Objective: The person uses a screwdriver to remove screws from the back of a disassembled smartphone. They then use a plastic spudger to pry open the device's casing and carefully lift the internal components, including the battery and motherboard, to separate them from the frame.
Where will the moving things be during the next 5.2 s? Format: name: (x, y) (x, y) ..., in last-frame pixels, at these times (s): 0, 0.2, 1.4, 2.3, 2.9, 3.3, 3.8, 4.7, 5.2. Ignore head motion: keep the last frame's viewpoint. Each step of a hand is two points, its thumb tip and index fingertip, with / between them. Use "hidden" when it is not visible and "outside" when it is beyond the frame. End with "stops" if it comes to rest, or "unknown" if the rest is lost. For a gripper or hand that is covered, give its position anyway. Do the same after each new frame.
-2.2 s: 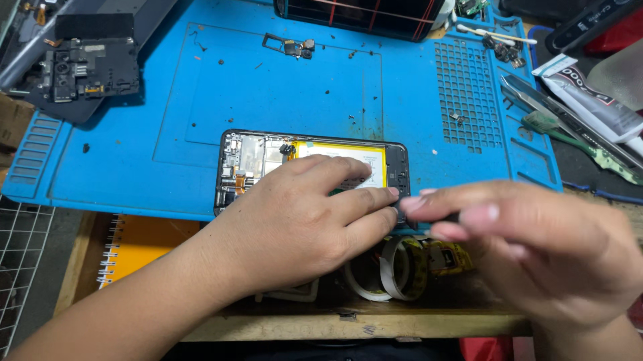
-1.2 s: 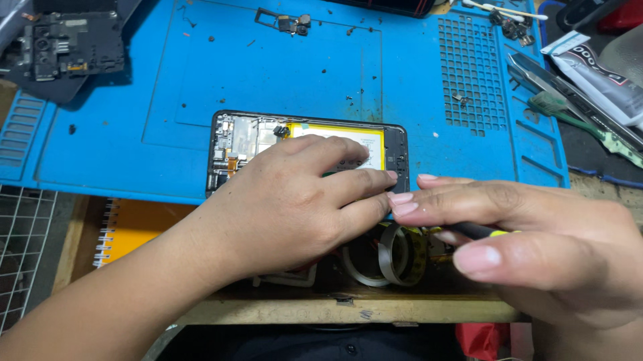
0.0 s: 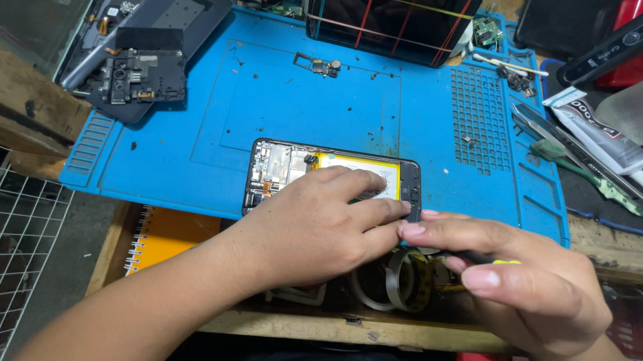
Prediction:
black precision screwdriver with yellow cap: (470, 257) (459, 262) (452, 254) (440, 81) (447, 83) (506, 181) (487, 195) (500, 208) (487, 225)
left hand: (375, 244)/(390, 222) (376, 246)/(393, 225) (371, 246)/(388, 226) (370, 246)/(382, 223) (376, 242)/(384, 217) (369, 203)/(379, 187) (368, 219)/(375, 200) (364, 206)/(362, 199) (365, 208)/(361, 200)
right hand: (448, 272)/(471, 261) (436, 268)/(464, 266) (417, 262)/(455, 259) (412, 104)/(475, 31) (419, 105)/(489, 40) (457, 187)/(564, 149) (443, 202)/(534, 167) (457, 208)/(570, 195) (431, 222)/(440, 199)

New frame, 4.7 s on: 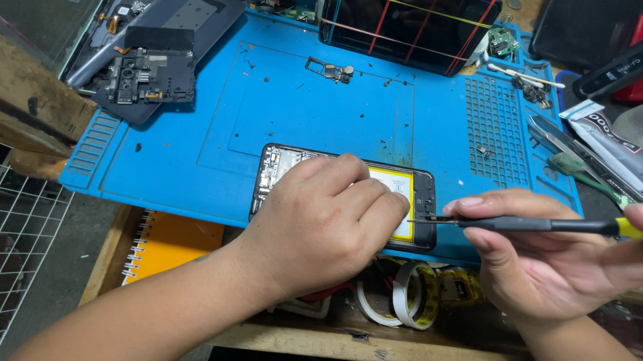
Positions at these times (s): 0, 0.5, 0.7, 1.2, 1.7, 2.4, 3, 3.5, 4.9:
black precision screwdriver with yellow cap: (524, 225) (512, 242) (517, 244) (514, 240) (575, 269) (491, 306) (478, 290) stops
left hand: (383, 219)/(382, 211) (384, 220)/(381, 212) (383, 219)/(378, 213) (400, 227)/(381, 214) (413, 249)/(425, 247) (420, 281)/(441, 295) (412, 284)/(433, 276) (424, 280)/(431, 263) (437, 263)/(441, 239)
right hand: (477, 222)/(604, 214) (450, 236)/(462, 213) (455, 236)/(491, 203) (463, 231)/(624, 241) (525, 258)/(510, 238) (442, 297)/(437, 274) (445, 278)/(439, 258) (447, 282)/(440, 256) (449, 266)/(457, 231)

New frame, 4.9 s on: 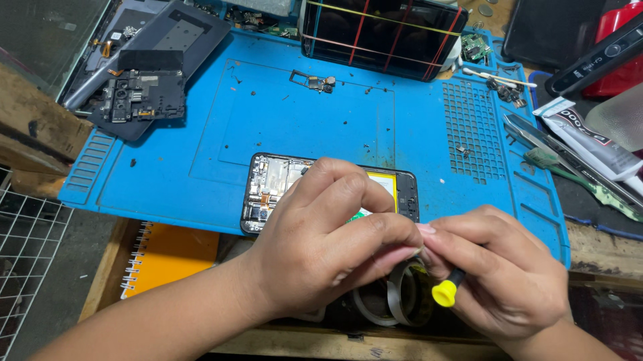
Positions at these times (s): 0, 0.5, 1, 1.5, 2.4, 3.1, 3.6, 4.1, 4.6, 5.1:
black precision screwdriver with yellow cap: (455, 277) (473, 265) (470, 258) (467, 249) (463, 236) (446, 233) (449, 228) (443, 228) (448, 217) (479, 176)
left hand: (411, 254)/(410, 231) (404, 265)/(419, 237) (397, 248)/(410, 219) (405, 233)/(405, 213) (393, 224)/(400, 206) (393, 234)/(397, 215) (407, 233)/(407, 218) (396, 232)/(401, 206) (398, 224)/(397, 203) (337, 152)/(328, 149)
right hand: (429, 259)/(431, 224) (422, 257)/(425, 247) (428, 246)/(423, 234) (424, 237)/(420, 225) (426, 224)/(421, 215) (415, 235)/(409, 222) (420, 230)/(409, 221) (420, 232)/(412, 221) (432, 218)/(427, 212) (470, 179)/(473, 175)

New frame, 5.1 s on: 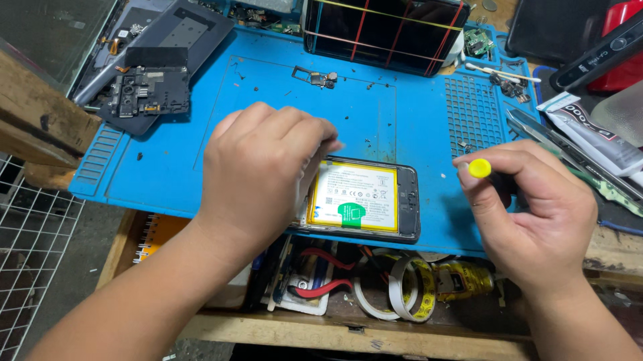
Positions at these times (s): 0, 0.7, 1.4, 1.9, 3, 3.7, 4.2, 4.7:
black precision screwdriver with yellow cap: (474, 168) (460, 251) (484, 173) (535, 202) (510, 213) (513, 209) (514, 219) (506, 213)
left hand: (335, 147)/(327, 143) (406, 269)/(423, 247) (426, 236)/(418, 231) (393, 202)/(399, 191) (394, 209)/(419, 160) (391, 206)/(414, 150) (396, 205)/(424, 159) (397, 226)/(444, 177)
right hand: (466, 171)/(469, 168) (440, 264)/(424, 253) (446, 224)/(448, 201) (514, 199)/(509, 188) (477, 215)/(510, 200) (484, 210)/(517, 198) (477, 220)/(515, 206) (473, 215)/(552, 168)

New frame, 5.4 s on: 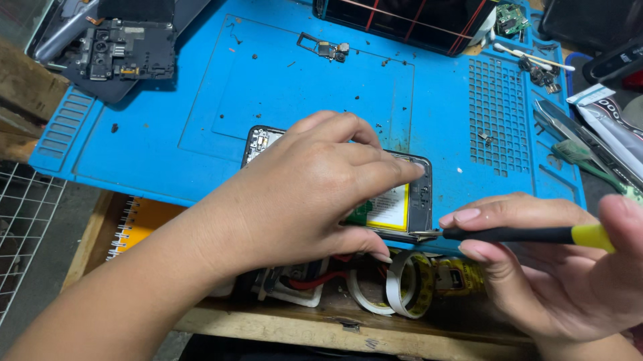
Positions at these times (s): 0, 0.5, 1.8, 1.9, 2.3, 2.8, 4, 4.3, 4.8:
black precision screwdriver with yellow cap: (517, 235) (480, 255) (463, 230) (456, 233) (450, 242) (454, 240) (442, 236) (437, 232) (473, 189)
left hand: (382, 263)/(421, 172) (381, 251)/(395, 204) (366, 255)/(391, 217) (365, 256)/(391, 218) (367, 251)/(389, 215) (368, 254)/(391, 216) (362, 251)/(367, 216) (350, 243)/(355, 223) (369, 221)/(369, 191)
right hand: (474, 243)/(616, 193) (454, 250)/(494, 223) (446, 249)/(488, 204) (453, 247)/(478, 211) (429, 252)/(491, 214) (457, 256)/(480, 228) (432, 270)/(463, 241) (431, 247)/(461, 226) (451, 211)/(508, 152)

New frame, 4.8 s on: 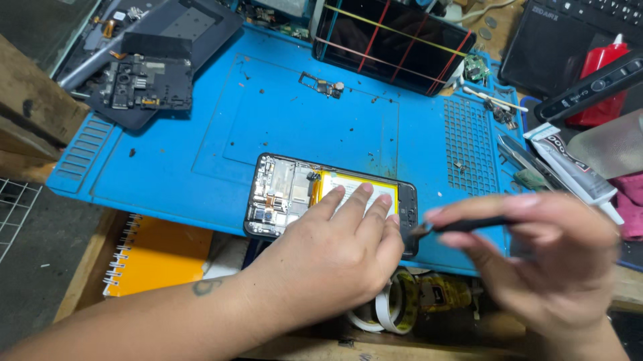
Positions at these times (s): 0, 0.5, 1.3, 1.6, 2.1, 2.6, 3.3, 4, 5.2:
black precision screwdriver with yellow cap: (477, 223) (444, 138) (511, 165) (506, 213) (506, 221) (501, 223) (509, 207) (486, 207) (480, 209)
left hand: (380, 249)/(380, 221) (384, 245)/(378, 225) (385, 226)/(379, 181) (391, 224)/(379, 212) (388, 230)/(380, 220) (391, 230)/(379, 222) (377, 231)/(371, 226) (369, 234)/(375, 226) (367, 234)/(369, 229)
right hand: (456, 241)/(508, 195) (418, 153)/(472, 106) (476, 179)/(564, 147) (466, 212)/(571, 193) (469, 222)/(575, 213) (461, 226)/(581, 215) (478, 217)/(577, 169) (455, 219)/(519, 183) (455, 219)/(511, 186)

